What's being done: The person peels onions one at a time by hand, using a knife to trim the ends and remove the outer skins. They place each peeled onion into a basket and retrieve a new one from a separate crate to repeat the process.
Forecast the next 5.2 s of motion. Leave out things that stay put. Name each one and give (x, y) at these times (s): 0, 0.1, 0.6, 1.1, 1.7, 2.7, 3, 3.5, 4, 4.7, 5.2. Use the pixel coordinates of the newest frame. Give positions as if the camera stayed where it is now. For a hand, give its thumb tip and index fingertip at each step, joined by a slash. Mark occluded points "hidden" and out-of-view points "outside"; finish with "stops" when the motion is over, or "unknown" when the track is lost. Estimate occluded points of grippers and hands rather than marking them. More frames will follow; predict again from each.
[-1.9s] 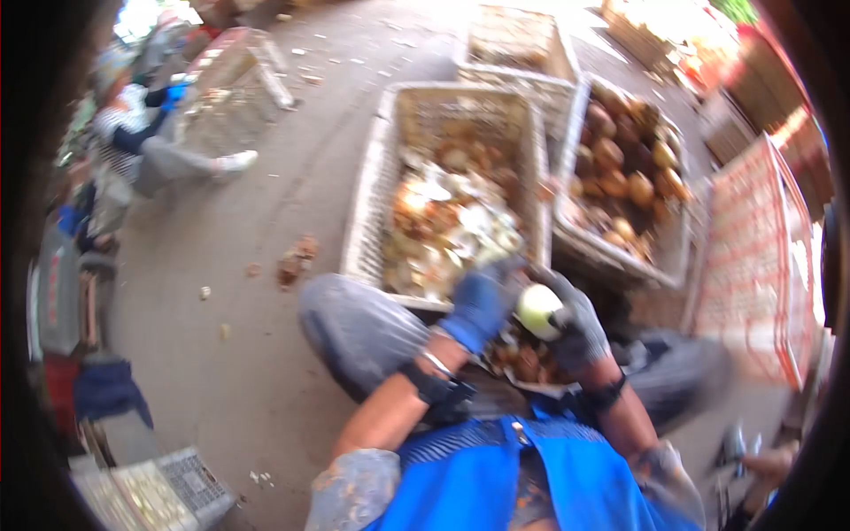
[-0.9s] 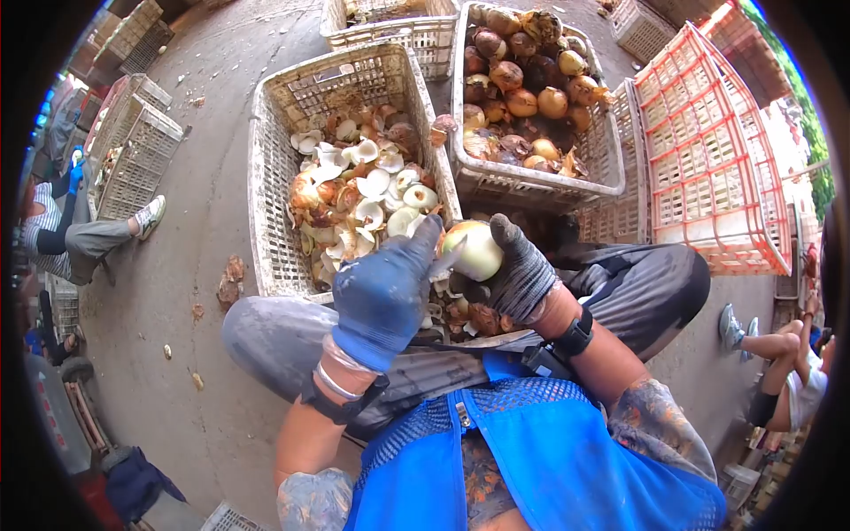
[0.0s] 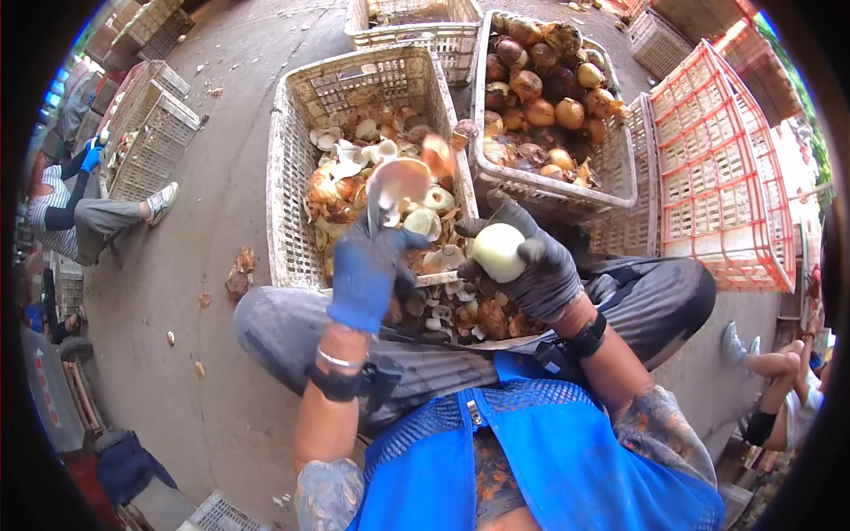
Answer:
small curved knife: (376, 212) (380, 220) (399, 251) (401, 181) (390, 164) (512, 264) (504, 269) (491, 277) (479, 284) (443, 282) (462, 277)
small pale peeled onion: (499, 252) (511, 240) (813, 185) hidden hidden hidden hidden hidden hidden hidden hidden
large orange-skinned onion: (570, 113) (570, 113) (570, 113) (568, 106) (553, 123) (514, 245) (502, 260) (500, 233) (512, 248) (509, 270) (494, 265)
left hand: (406, 236)/(409, 221) (374, 230)/(368, 214) (390, 271)/(393, 240) (397, 210)/(390, 188) (407, 199)/(404, 184) (461, 276)/(463, 216) (435, 266)/(434, 216) (491, 277)/(485, 226) (434, 296)/(453, 250) (423, 288)/(428, 248) (416, 272)/(429, 230)
right hand: (535, 244)/(489, 197) (548, 226)/(499, 203) (730, 165)/(691, 138) (570, 102)/(573, 94) (546, 129)/(554, 112) (491, 292)/(516, 178) (496, 292)/(507, 194) (476, 294)/(515, 168) (491, 299)/(522, 180) (501, 325)/(514, 197) (482, 308)/(490, 207)

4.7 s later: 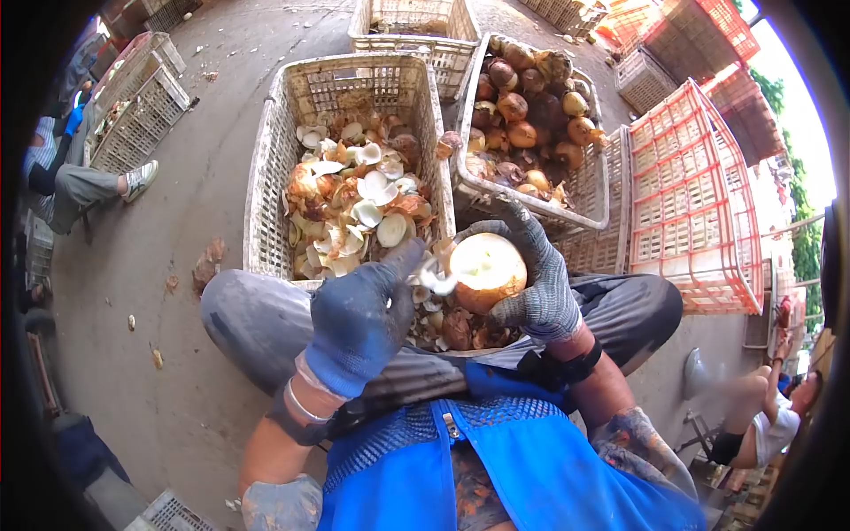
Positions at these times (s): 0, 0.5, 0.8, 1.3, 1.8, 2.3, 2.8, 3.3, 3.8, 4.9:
small curved knife: (422, 275) (440, 274) (443, 251) (410, 230) (446, 284) (448, 275) (416, 249) (454, 258) (465, 241) (435, 186)
large orange-skinned onion: (486, 271) (472, 266) (468, 247) (460, 228) (484, 271) (479, 279) (477, 267) (491, 262) (511, 235) (487, 273)
left hand: (402, 281)/(411, 240) (395, 266)/(412, 225) (430, 269)/(432, 232) (443, 274)/(443, 239) (406, 292)/(429, 260) (429, 272)/(444, 239) (447, 282)/(448, 239) (447, 286)/(449, 250) (452, 266)/(450, 233) (435, 215)/(432, 202)
right hand: (477, 320)/(496, 202) (460, 302)/(472, 210) (453, 277)/(476, 198) (450, 272)/(475, 189) (477, 304)/(487, 221) (488, 303)/(474, 220) (479, 299)/(490, 209) (472, 295)/(495, 220) (506, 246)/(522, 196) (518, 269)/(476, 227)

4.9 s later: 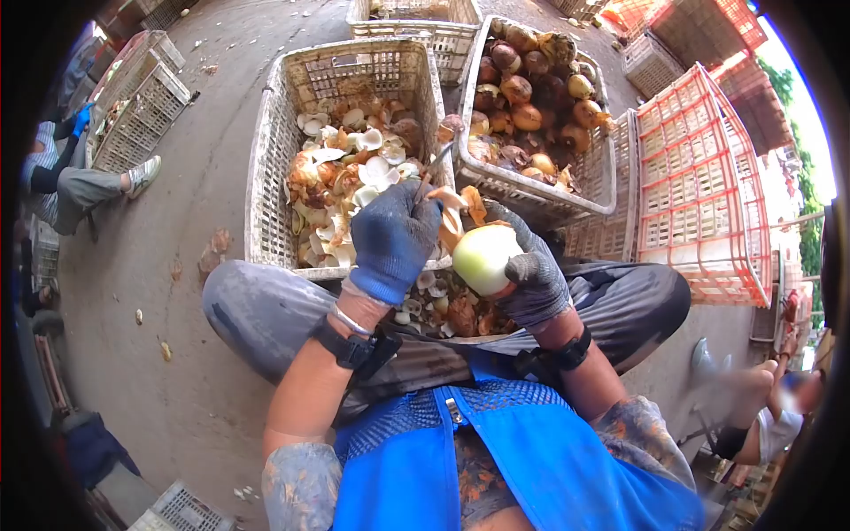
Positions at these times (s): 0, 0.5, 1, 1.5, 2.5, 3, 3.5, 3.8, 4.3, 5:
small curved knife: (433, 170) (463, 268) (443, 239) (462, 218) (483, 251) (422, 223) (426, 193) (428, 176) (444, 202) (400, 215)
large orange-skinned onion: (487, 259) (497, 257) (486, 276) (479, 270) (511, 236) (501, 248) (501, 265) (498, 260) (493, 252) (578, 220)
left hand: (434, 200)/(431, 187) (429, 269)/(453, 228) (455, 286)/(456, 243) (446, 255)/(444, 245) (453, 260)/(468, 227) (446, 246)/(445, 216) (476, 260)/(474, 251) (433, 217)/(426, 208) (463, 240)/(461, 230) (371, 233)/(361, 199)
right hand: (518, 256)/(476, 212) (527, 252)/(486, 210) (496, 283)/(475, 221) (480, 286)/(477, 228) (543, 227)/(505, 215) (525, 240)/(491, 217) (508, 259)/(493, 233) (523, 257)/(489, 220) (521, 239)/(483, 210) (627, 210)/(570, 194)

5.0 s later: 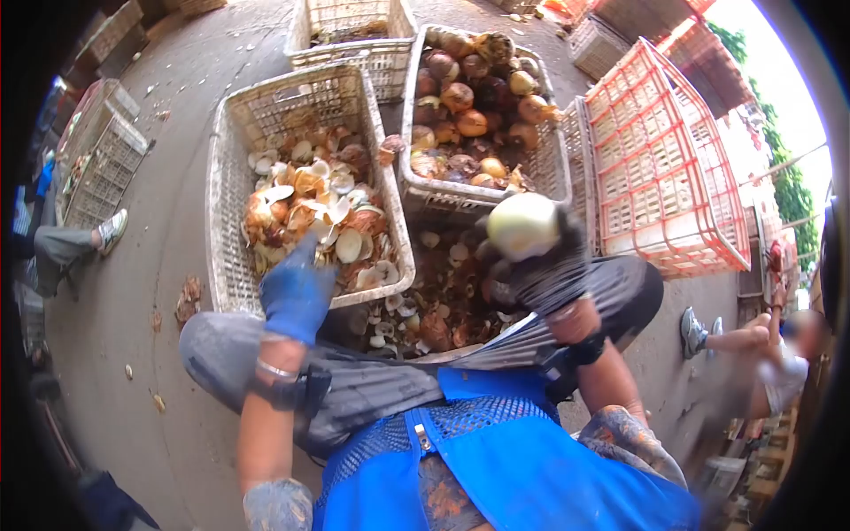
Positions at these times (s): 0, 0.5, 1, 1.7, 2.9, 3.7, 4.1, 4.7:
small curved knife: (348, 247) (327, 258) (333, 246) (393, 184) (296, 249) (420, 293) (402, 298) (387, 299)
yellow-skinned onion: (493, 167) (493, 167) (494, 177) (415, 176) (404, 267) (430, 263) (424, 270) (411, 294)
left hand: (324, 268)/(311, 236) (324, 284)/(324, 264) (329, 268)/(328, 241) (414, 228)/(386, 173) (332, 268)/(329, 248) (390, 314)/(384, 260) (363, 305)/(371, 259) (388, 296)/(384, 255)
right hand: (574, 207)/(512, 201) (509, 153)/(514, 140) (477, 174)/(487, 160) (422, 186)/(413, 153) (402, 307)/(394, 231) (438, 273)/(431, 216) (423, 280)/(421, 234) (422, 286)/(397, 265)

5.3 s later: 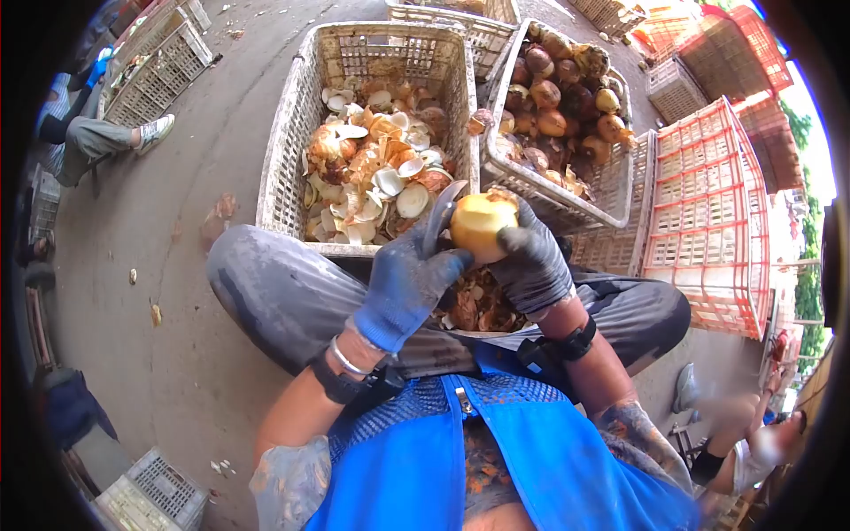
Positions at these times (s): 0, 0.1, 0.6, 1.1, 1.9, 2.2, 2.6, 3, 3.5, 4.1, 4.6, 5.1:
small curved knife: (440, 216) (444, 214) (482, 242) (437, 176) (420, 168) (441, 181) (468, 199) (460, 196) (452, 193) (468, 191) (476, 243) (461, 247)
yellow-skinned onion: (483, 227) (486, 226) (520, 222) (511, 220) (498, 238) (500, 232) (495, 235) (489, 233) (485, 254) (479, 253) (499, 237) (496, 247)
left hand: (458, 256)/(446, 199) (468, 257)/(459, 192) (455, 273)/(461, 249) (454, 217)/(446, 183) (442, 196)/(446, 181) (426, 179)/(403, 144) (472, 222)/(465, 180) (465, 229)/(453, 208) (452, 222)/(447, 219) (442, 198)/(441, 191) (449, 245)/(469, 208) (436, 262)/(458, 222)
right hand: (513, 229)/(485, 191) (486, 251)/(487, 198) (522, 233)/(523, 195) (533, 221)/(505, 188) (524, 225)/(489, 212) (527, 210)/(487, 207) (514, 218)/(477, 207) (514, 214)/(482, 201) (505, 238)/(470, 222) (508, 237)/(468, 225) (532, 219)/(493, 211) (520, 241)/(492, 215)

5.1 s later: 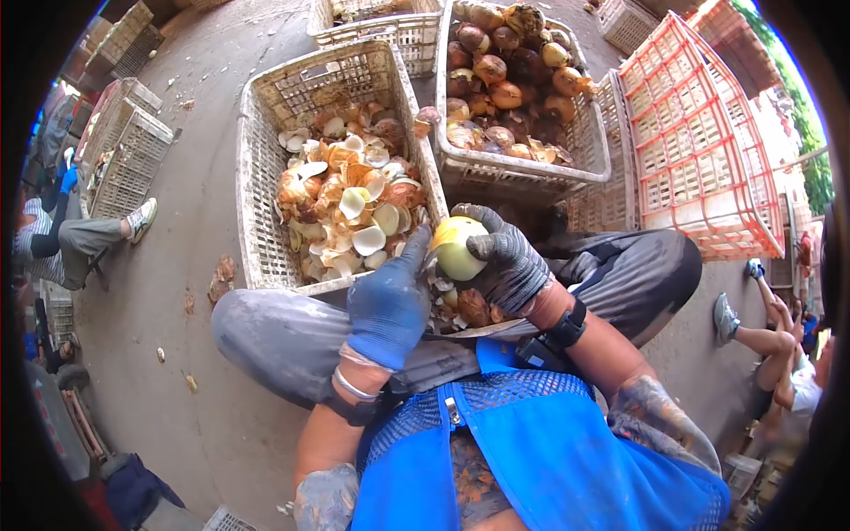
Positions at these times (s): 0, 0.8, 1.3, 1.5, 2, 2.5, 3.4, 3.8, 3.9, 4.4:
small curved knife: (430, 256) hidden hidden hidden (468, 237) (385, 200) (378, 259) (374, 260) (375, 254) (428, 153)
yellow-skinned onion: (460, 248) (452, 266) (454, 260) (473, 237) (485, 210) (475, 232) hidden hidden hidden hidden
flaky brown-skinned onion: (518, 153) (518, 153) (518, 153) (518, 153) (518, 153) (518, 153) (518, 153) (512, 157) (512, 158) (466, 164)
left hand: (410, 277)/(420, 233) (424, 247)/(422, 237) (393, 225)/(386, 213) (350, 196)/(344, 190) (428, 239)/(448, 195) (414, 225)/(403, 189) (387, 292)/(385, 263) (385, 288)/(378, 261) (387, 281)/(379, 258) (462, 211)/(432, 150)
right hand: (478, 236)/(450, 216) (458, 263)/(433, 240) (440, 294)/(449, 208) (470, 261)/(471, 188) (522, 179)/(472, 187) (500, 202)/(460, 213) (616, 123)/(625, 99) (514, 160)/(506, 144) (515, 159)/(505, 139) (461, 193)/(453, 124)

